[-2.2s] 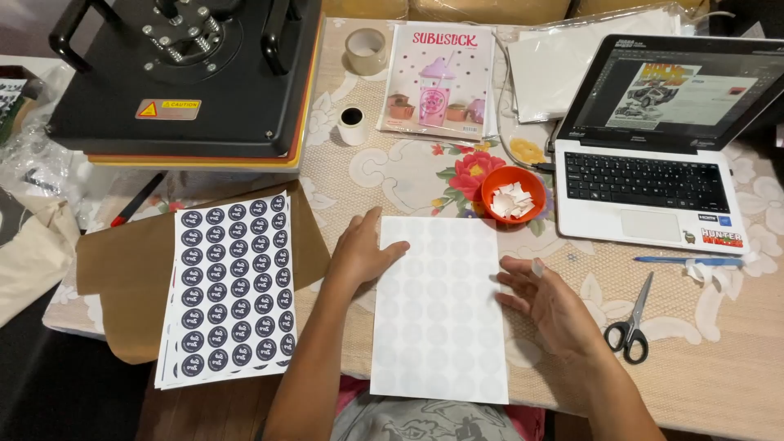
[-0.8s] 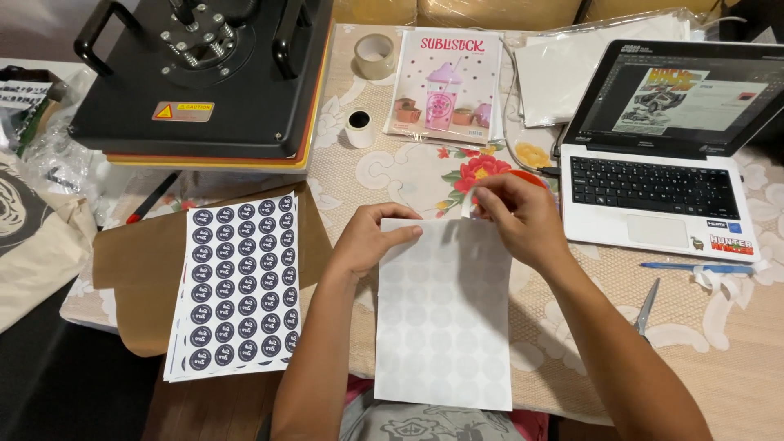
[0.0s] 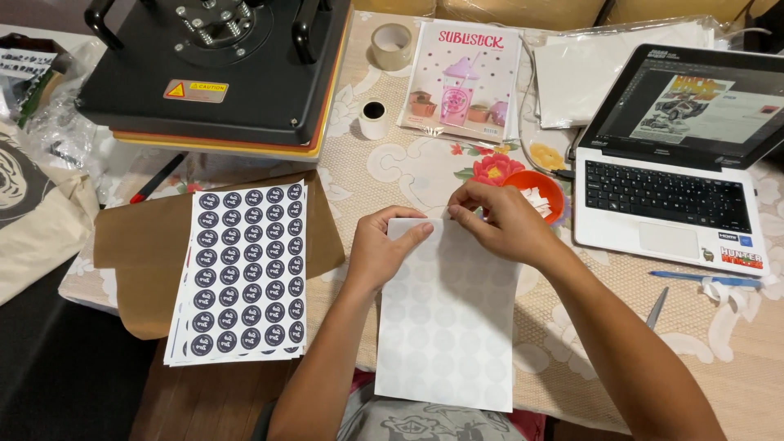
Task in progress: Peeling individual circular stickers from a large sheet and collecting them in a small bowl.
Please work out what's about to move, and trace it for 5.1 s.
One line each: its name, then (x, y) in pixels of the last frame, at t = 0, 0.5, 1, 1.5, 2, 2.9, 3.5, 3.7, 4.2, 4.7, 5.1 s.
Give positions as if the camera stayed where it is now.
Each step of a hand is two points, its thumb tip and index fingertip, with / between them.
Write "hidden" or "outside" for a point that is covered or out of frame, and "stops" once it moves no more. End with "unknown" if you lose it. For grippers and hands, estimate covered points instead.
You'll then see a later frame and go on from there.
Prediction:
white sheet with faint circles: (447, 314) (449, 313) (454, 310) (453, 309) (452, 306) (456, 302) (461, 306) (463, 305) (463, 305) (466, 307) (473, 278)
small white adhesive strip: (446, 217) (446, 215) (454, 206) (456, 204) (455, 202) (466, 200) (471, 200) (473, 211) hidden hidden hidden
left hand: (432, 227)/(425, 215) (432, 225)/(425, 211) (406, 237)/(407, 222) (393, 235)/(398, 229) (395, 233)/(391, 219) (410, 230)/(399, 210) (427, 226)/(424, 227) (428, 225)/(426, 229) (428, 226)/(428, 232) (435, 226)/(434, 230) (432, 247)/(432, 241)
right hand: (454, 211)/(451, 210) (454, 212)/(450, 210) (458, 203)/(452, 200) (460, 200)/(452, 194) (457, 198)/(450, 193) (473, 199)/(465, 191) (478, 201)/(465, 184) (478, 208)/(465, 187) (473, 221)/(463, 193) (473, 231)/(467, 204) (495, 204)/(492, 180)

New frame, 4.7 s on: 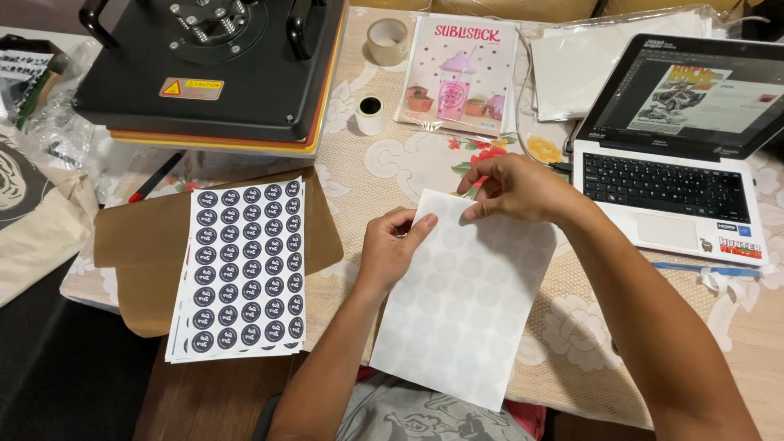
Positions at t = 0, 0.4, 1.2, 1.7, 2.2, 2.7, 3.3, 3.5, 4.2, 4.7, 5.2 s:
white sheet with faint circles: (463, 298) (469, 268) (518, 196) (490, 147) (477, 149) (482, 194) (451, 152) (439, 163) (447, 190) (461, 185) (461, 223)
left hand: (432, 217)/(431, 222) (428, 238)/(429, 232) (414, 198)/(422, 223) (389, 228)/(417, 232) (385, 242)/(398, 242) (408, 227)/(386, 226) (400, 205)/(374, 201) (393, 204)/(368, 206) (375, 207)/(379, 192) (375, 183)/(396, 179) (396, 213)/(394, 214)
right hand: (469, 222)/(463, 196) (490, 194)/(487, 171) (578, 254)/(562, 254) (550, 263)/(537, 283) (636, 267)/(616, 261) (638, 236)/(682, 248) (530, 208)/(595, 155) (517, 226)/(536, 187) (536, 215)/(532, 196) (548, 207)/(543, 190) (541, 252)/(541, 234)

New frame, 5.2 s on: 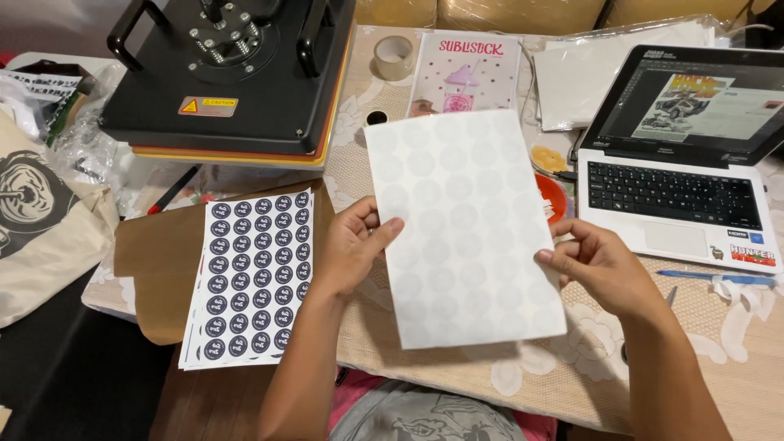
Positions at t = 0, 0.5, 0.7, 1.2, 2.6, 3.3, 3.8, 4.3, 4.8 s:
white sheet with faint circles: (464, 230) (432, 295) stops
left hand: (400, 221)/(398, 222) (389, 275)/(382, 263) (394, 273)/(377, 264) (394, 270)/(370, 258) (409, 281)/(385, 263) (411, 282)/(387, 263) (451, 272)/(431, 244) (515, 214)/(514, 189) (523, 197)/(525, 189)
right hand: (544, 258)/(545, 241) (496, 285)/(504, 261) (532, 237)/(535, 224) (529, 216)/(514, 196) (540, 218)/(528, 200) (550, 199)/(541, 189) (559, 199)/(546, 186) (552, 199)/(540, 182) (547, 203)/(539, 195)

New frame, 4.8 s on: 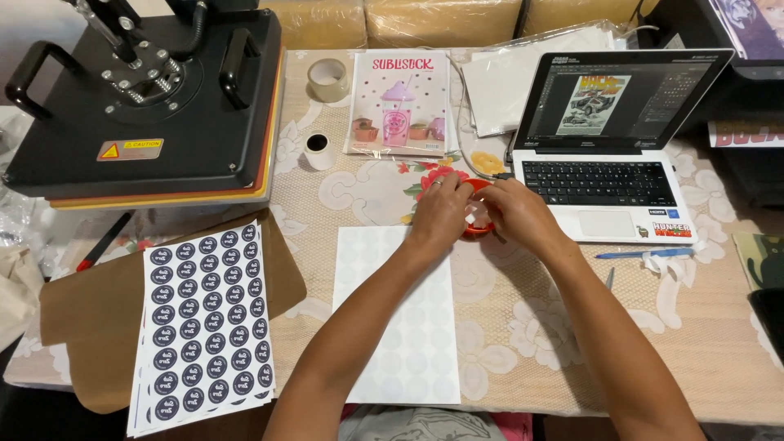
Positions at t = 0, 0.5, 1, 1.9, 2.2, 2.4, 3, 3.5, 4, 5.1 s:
small white adhesive strip: hidden hidden hidden (486, 206) (489, 214) (488, 223) (482, 229) hidden hidden (504, 259)
left hand: (468, 205)/(469, 197) (470, 198)/(478, 194) (481, 200)/(484, 196) (483, 210)/(487, 209) (478, 217)/(483, 217) (479, 226)/(484, 230) (476, 234)/(482, 231) (480, 241)/(487, 243) (484, 244)/(492, 244) (491, 268)/(496, 267)
right hand: (490, 208)/(481, 201) (485, 199)/(482, 191) (490, 198)/(485, 189) (502, 195)/(491, 199) (506, 201)/(493, 210) (505, 204)/(491, 217) (485, 227)/(483, 224) (484, 241)/(482, 236) (484, 246)/(485, 240) (544, 306)/(514, 259)

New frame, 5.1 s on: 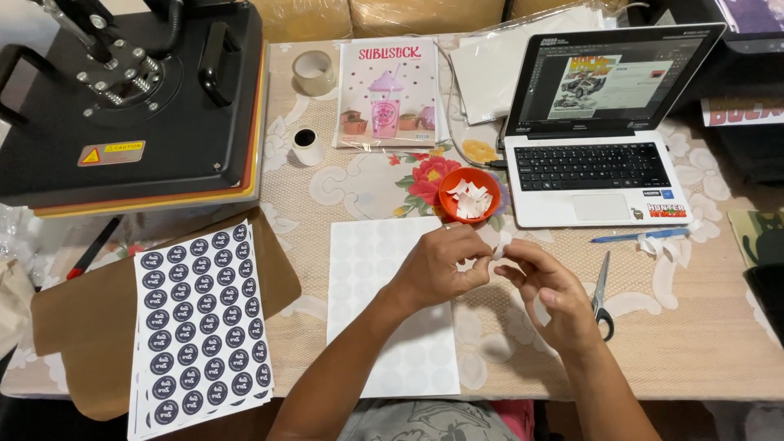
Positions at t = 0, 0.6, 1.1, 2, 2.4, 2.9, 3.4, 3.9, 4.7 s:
white sheet with faint circles: (391, 306) (391, 306) (391, 306) (387, 310) (389, 312) (389, 310) (370, 279) (373, 248) (393, 210)
small white adhesive strip: (499, 250) (530, 263) (552, 272) (486, 272) (489, 272) (485, 267) (469, 243) (478, 244) (515, 206)
left hand: (486, 259)/(490, 258) (428, 257)/(425, 261) (344, 258)/(318, 247) (366, 262)/(338, 224) (363, 266)/(337, 222) (348, 239)/(345, 229) (328, 203)/(317, 190) (319, 163)/(307, 157) (345, 206)/(339, 163)
right hand: (540, 295)/(509, 249) (689, 250)/(693, 246) (558, 260)/(529, 266) (487, 271)/(456, 270) (488, 273)/(457, 277) (487, 268)/(455, 272) (474, 240)/(439, 239) (474, 235)/(434, 238) (510, 208)/(458, 204)

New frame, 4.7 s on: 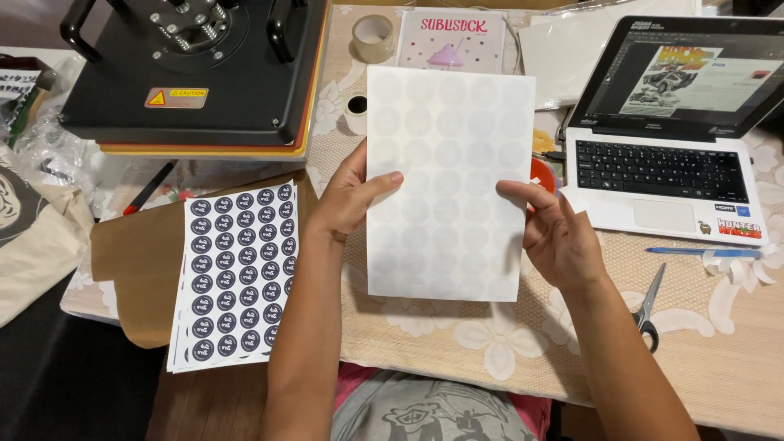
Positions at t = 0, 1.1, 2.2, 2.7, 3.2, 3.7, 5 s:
white sheet with faint circles: (447, 186) (458, 238) (473, 239) (478, 241) (479, 247) (489, 263) (494, 276)
small white adhesive strip: (573, 200) (590, 127) (580, 154) (590, 157) (576, 167) (593, 176) (582, 187)
left hand: (396, 177)/(395, 132) (409, 211)/(423, 193) (424, 210)/(438, 184) (425, 215)/(437, 189) (426, 220)/(434, 197) (433, 231)/(444, 205) (453, 241)/(466, 218)
right hand: (568, 200)/(510, 190) (621, 116)/(604, 97) (589, 164)/(570, 134) (582, 195)/(568, 155) (578, 180)/(571, 163) (598, 144)/(575, 153) (587, 227)/(571, 189)

